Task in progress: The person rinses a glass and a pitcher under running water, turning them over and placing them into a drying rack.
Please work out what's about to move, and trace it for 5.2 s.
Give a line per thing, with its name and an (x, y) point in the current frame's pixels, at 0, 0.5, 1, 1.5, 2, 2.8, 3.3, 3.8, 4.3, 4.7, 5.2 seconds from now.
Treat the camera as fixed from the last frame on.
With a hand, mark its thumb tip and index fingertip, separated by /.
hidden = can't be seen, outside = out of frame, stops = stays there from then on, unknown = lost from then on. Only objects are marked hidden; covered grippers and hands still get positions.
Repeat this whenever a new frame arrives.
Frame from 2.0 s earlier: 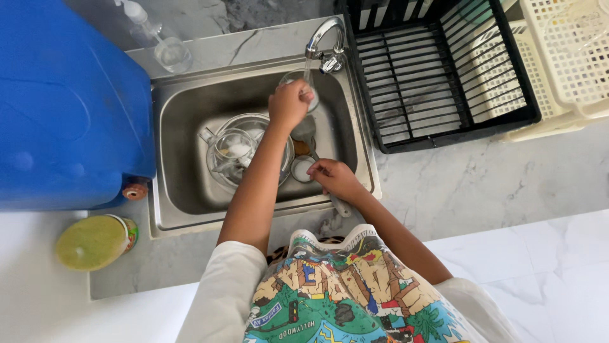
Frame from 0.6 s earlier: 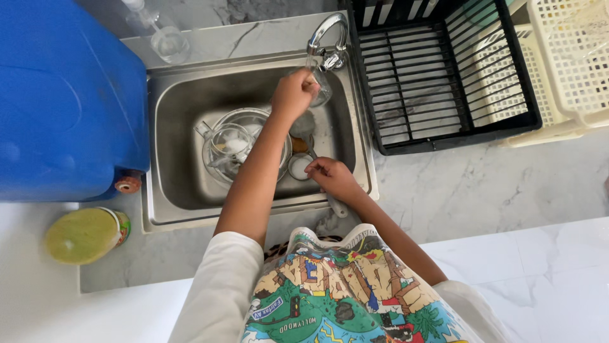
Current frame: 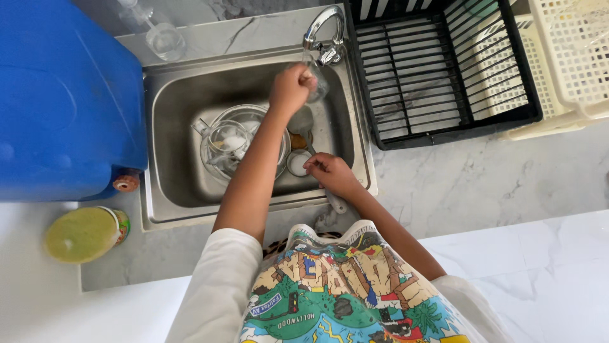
clear drinking glass: (313, 81) (306, 81) (311, 84) (295, 76) (299, 78) (295, 103) (295, 78) (307, 80) (309, 84) (308, 81) (295, 78)
left hand: (318, 86)/(314, 86) (312, 88)/(306, 93) (315, 88)/(312, 92) (306, 90)/(307, 95) (314, 93)/(304, 100) (277, 84)/(299, 89) (277, 55)/(288, 61) (300, 45)/(300, 52) (296, 51)/(311, 70) (281, 80)/(282, 75) (285, 174)/(286, 162)
right hand: (310, 172)/(308, 173) (310, 172)/(307, 176) (311, 172)/(307, 175) (311, 171)/(307, 174) (313, 156)/(308, 159) (299, 84)/(304, 86) (311, 52)/(303, 62) (326, 71)/(296, 85) (308, 82)/(308, 91) (287, 90)/(316, 77) (274, 87)/(309, 67)

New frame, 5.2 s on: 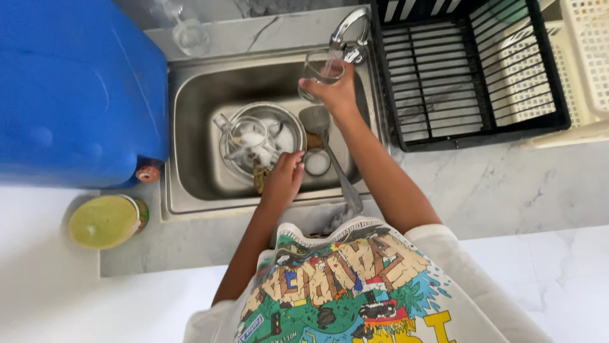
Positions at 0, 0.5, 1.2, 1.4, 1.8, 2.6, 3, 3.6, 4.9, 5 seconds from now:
clear drinking glass: (321, 74) (320, 71) (331, 56) (330, 59) (330, 59) (330, 60) (330, 59) (330, 60) (328, 66) (328, 66)
left hand: (303, 171)/(304, 158) (304, 176)/(309, 170) stops
right hand: (299, 83)/(334, 64) (305, 89)/(337, 56) (325, 89)/(337, 42) (327, 92)/(339, 49) (327, 92)/(339, 50) (328, 95)/(341, 51) stops

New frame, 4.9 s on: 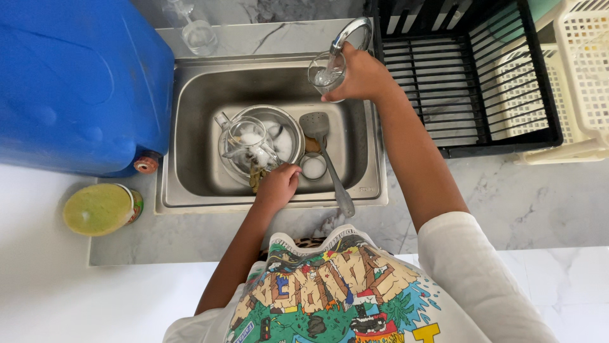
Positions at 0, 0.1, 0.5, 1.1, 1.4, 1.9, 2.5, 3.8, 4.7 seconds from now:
clear drinking glass: (327, 75) (327, 75) (328, 76) (328, 76) (328, 76) (327, 77) (328, 76) (328, 78) (323, 92)
right hand: (324, 106)/(342, 59) (325, 106)/(341, 61) (326, 106)/(338, 62) (326, 107)/(338, 61) (325, 108)/(338, 58) (326, 108)/(340, 59) (327, 108)/(341, 63) (328, 112)/(340, 61) (326, 126)/(322, 82)

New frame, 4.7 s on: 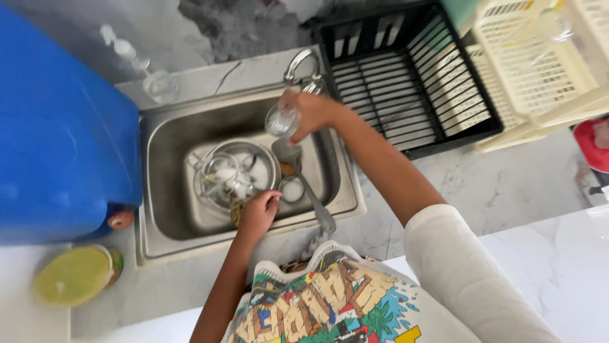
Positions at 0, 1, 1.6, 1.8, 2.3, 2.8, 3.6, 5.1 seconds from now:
clear drinking glass: (283, 120) (276, 163) (284, 154) (287, 145) (283, 143) (292, 141) (279, 160) (562, 67)
left hand: (279, 203)/(283, 199) (271, 141)/(278, 148) (294, 145)/(286, 144) (306, 162)/(287, 136) (291, 142)/(274, 128) (270, 129)/(285, 139) (254, 178)/(276, 184) (280, 219)/(281, 220)
right hand: (291, 152)/(281, 111) (274, 191)/(273, 148) (276, 183)/(284, 147) (273, 174)/(289, 138) (285, 159)/(271, 159) (285, 147)/(277, 145) (262, 190)/(284, 156) (535, 58)/outside

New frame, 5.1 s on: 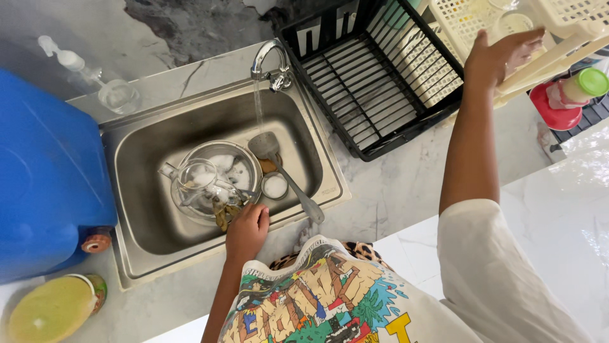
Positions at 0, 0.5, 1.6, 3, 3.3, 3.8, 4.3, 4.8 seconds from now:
clear drinking glass: (274, 186) (274, 186) (274, 186) (275, 187) (273, 184) (271, 182) (259, 159) (252, 139)
black plastic dish rack: (371, 78) (371, 78) (362, 67) stops
left hand: (266, 217)/(266, 219) (266, 217)/(265, 217) (267, 217)/(265, 218) (267, 216)/(264, 217) (266, 217)/(265, 217) (267, 217)/(265, 214) (275, 189)/(255, 147) (273, 162)/(246, 127)
right hand: (488, 30)/(560, 28) (466, 25)/(538, 24) (365, 109)/(368, 115) (285, 208)/(280, 200) (281, 200)/(281, 197) (275, 192)/(273, 187) (279, 174)/(275, 176) (290, 150)/(284, 141)

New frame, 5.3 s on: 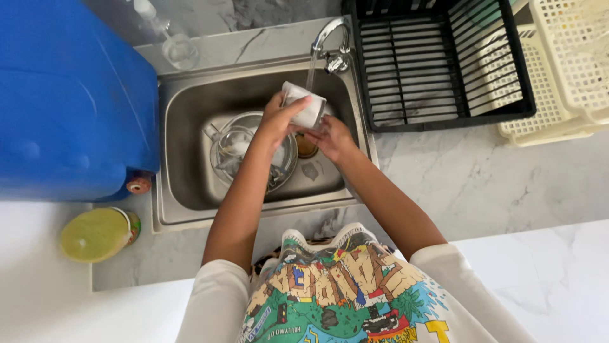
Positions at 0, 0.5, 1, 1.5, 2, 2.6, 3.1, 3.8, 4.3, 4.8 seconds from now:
clear drinking glass: (304, 106) (302, 88) (320, 91) (316, 90) (316, 95) (313, 94) (318, 94) (319, 84) (319, 76) (320, 81)
left hand: (315, 101)/(295, 96) (301, 64)/(296, 89) (333, 70)/(320, 82) (307, 61)/(310, 83) (323, 69)/(312, 87) (327, 62)/(314, 78) (333, 63)/(322, 80) (336, 89)/(320, 66) (339, 74)/(313, 21) (344, 69)/(317, 62)
right hand: (320, 119)/(315, 120) (315, 71)/(308, 77) (335, 79)/(317, 91) (307, 79)/(321, 82) (328, 79)/(310, 95) (322, 86)/(301, 97) (334, 87)/(303, 107) (304, 108)/(325, 85) (332, 158)/(333, 158) (329, 156)/(330, 152)

